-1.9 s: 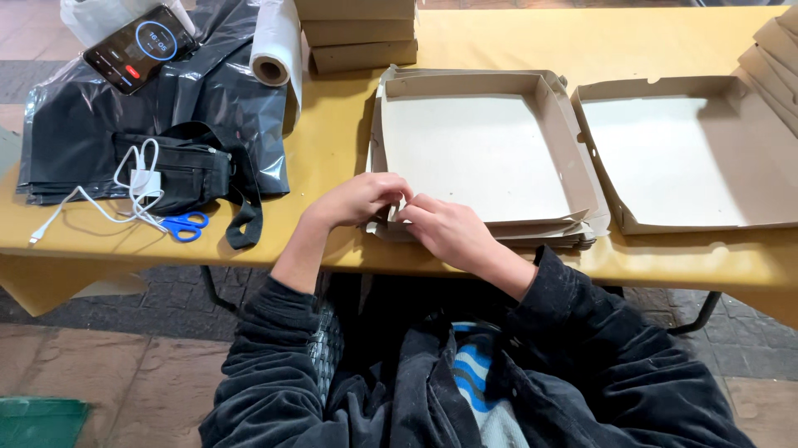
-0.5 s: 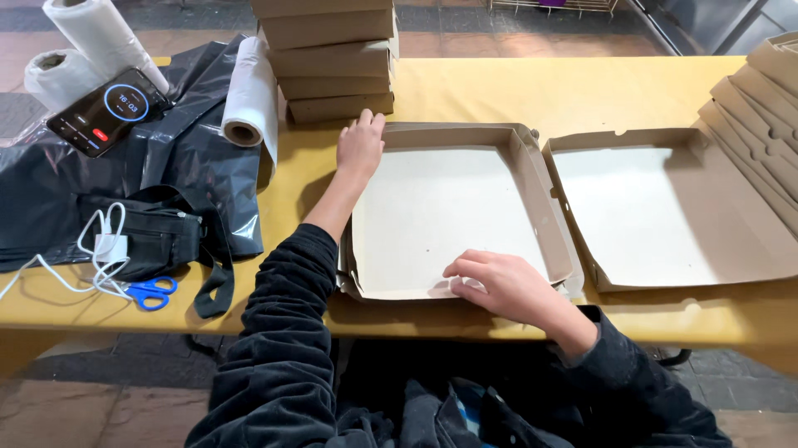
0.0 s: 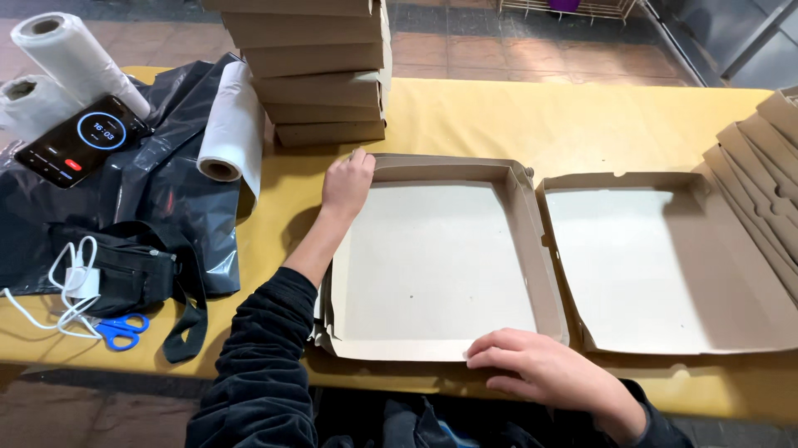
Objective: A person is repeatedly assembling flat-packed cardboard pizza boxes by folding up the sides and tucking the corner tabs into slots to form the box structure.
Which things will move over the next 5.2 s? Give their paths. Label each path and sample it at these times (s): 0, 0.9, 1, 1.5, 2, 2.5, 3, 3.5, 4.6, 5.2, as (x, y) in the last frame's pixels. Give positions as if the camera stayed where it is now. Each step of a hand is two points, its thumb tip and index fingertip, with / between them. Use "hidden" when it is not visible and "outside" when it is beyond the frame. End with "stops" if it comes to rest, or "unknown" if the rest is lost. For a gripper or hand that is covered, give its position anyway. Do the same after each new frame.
shallow cardboard pizza box tray: (434, 258) (403, 224) (399, 219) (411, 214) (464, 230) (457, 237) (444, 251) (359, 316) stops
shallow cardboard pizza box tray: (661, 264) (661, 264) (661, 264) (661, 264) (661, 264) (661, 264) (661, 264) (650, 257) (451, 202) (453, 212)
left hand: (355, 170)/(364, 170) (366, 163)/(376, 168) (380, 162)/(386, 165) (504, 173)/(509, 165) (516, 176)/(517, 175) (506, 182)/(515, 168) (468, 222)/(478, 188) (489, 285)/(489, 260) (442, 335)/(442, 321) (479, 323)/(472, 312)
right hand: (487, 381)/(471, 365) (473, 354)/(459, 343) (467, 351)/(456, 341) (518, 288)/(518, 267) (521, 271)/(530, 253) (528, 277)/(526, 258) (533, 295)/(533, 281) (571, 311)/(578, 287) (499, 297)/(489, 294) (500, 315)/(505, 288)

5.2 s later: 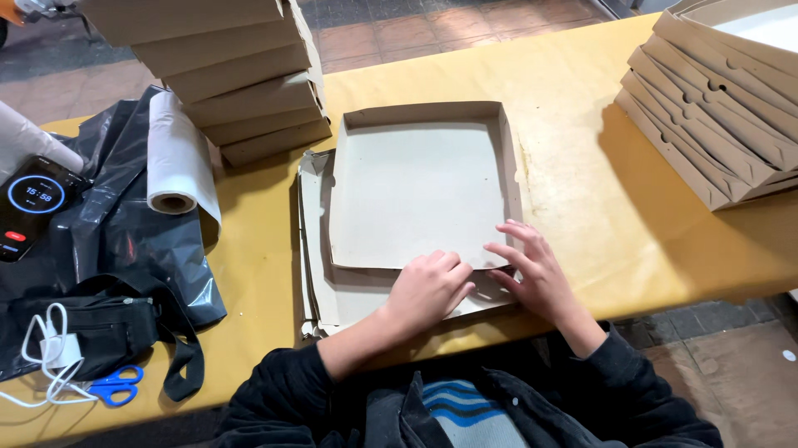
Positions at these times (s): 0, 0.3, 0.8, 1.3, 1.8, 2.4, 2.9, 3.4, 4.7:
shallow cardboard pizza box tray: (421, 190) (423, 191) (418, 191) (407, 198) (408, 196) (413, 200) (410, 202) (404, 227) (405, 230)
left hand: (471, 284)/(463, 276) (479, 270)/(474, 270) (492, 268)/(486, 266) (488, 271)/(479, 270) (486, 271)/(480, 270) (371, 250)/(386, 240) (312, 257)/(315, 265) (323, 300)/(329, 307) (328, 166)/(323, 159)
right hand: (488, 272)/(486, 246) (509, 254)/(499, 237) (506, 258)/(495, 245) (498, 267)/(489, 255) (499, 268)/(489, 255) (513, 269)/(497, 254) (446, 302)/(433, 290) (465, 298)/(461, 296) (412, 247)/(397, 238)

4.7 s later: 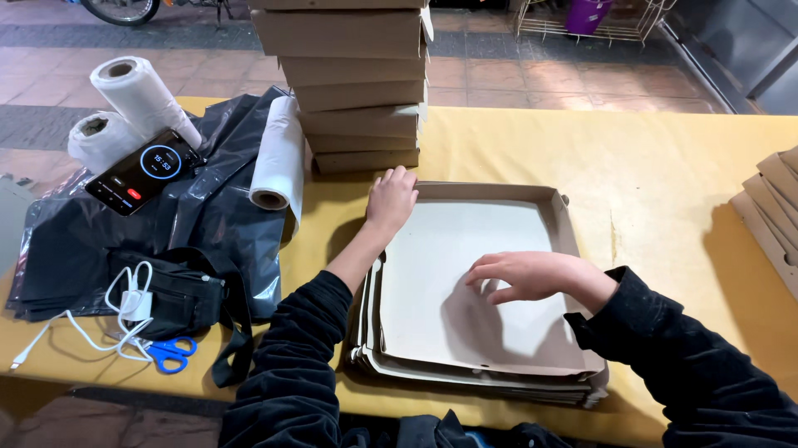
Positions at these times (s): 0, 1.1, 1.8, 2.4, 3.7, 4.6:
left hand: (414, 194)/(412, 186) (402, 195)/(390, 184) (533, 214)/(548, 201) (534, 200)/(552, 191) (551, 210)/(553, 209) (563, 212)/(557, 212)
right hand: (489, 301)/(472, 287) (532, 304)/(513, 292) (541, 273)/(536, 268) (545, 277)/(542, 278) (547, 283)/(540, 281) (554, 287)/(544, 284)

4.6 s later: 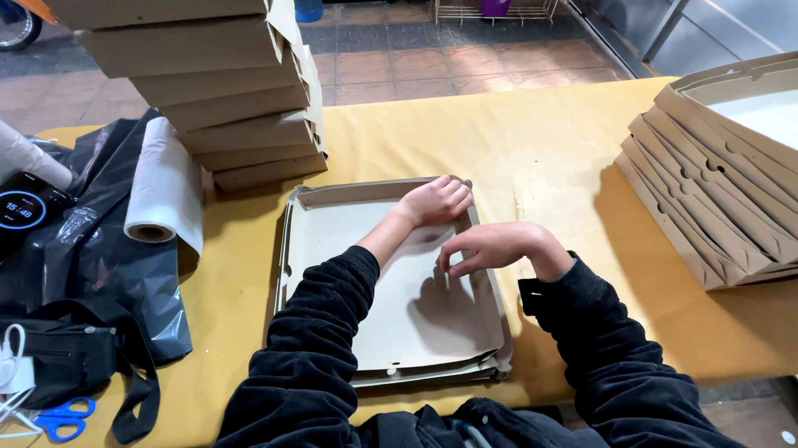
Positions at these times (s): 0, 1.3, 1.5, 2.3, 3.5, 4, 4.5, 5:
left hand: (464, 199)/(460, 199) (457, 204)/(467, 177) (446, 213)/(453, 180) (328, 226)/(321, 202) (315, 346)/(306, 304) (308, 349)/(299, 307) (308, 350)/(298, 310) (332, 338)/(324, 292)
right hand: (451, 277)/(445, 274) (456, 266)/(447, 260) (458, 254)/(449, 246) (417, 221)/(417, 197) (446, 335)/(445, 301) (455, 339)/(456, 304) (457, 340)/(457, 306) (481, 336)/(485, 302)

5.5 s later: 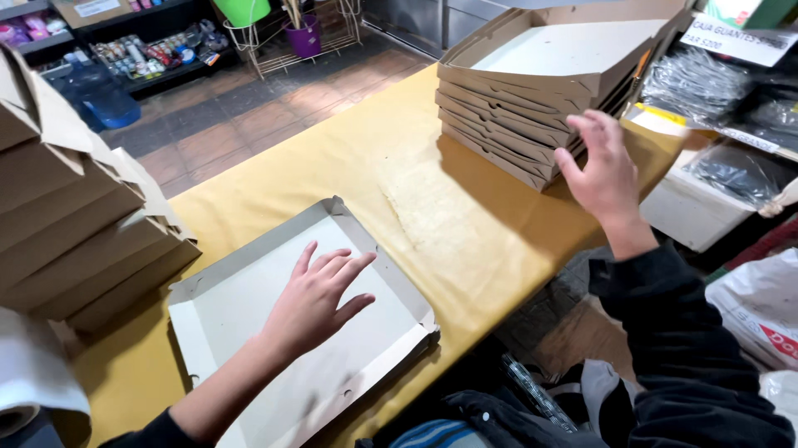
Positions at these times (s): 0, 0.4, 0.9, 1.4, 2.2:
shallow cardboard pizza box tray: (567, 47) (564, 44) (565, 33) (465, 44) (289, 239)
left hand: (372, 299)/(371, 258) (437, 276)/(448, 242) (433, 278)/(445, 243) (382, 263)/(387, 226) (238, 372)/(226, 371)
right hand: (555, 152)/(566, 122) (574, 97)/(607, 53) (588, 75)/(611, 66) (528, 96)/(556, 81) (416, 253)/(425, 241)

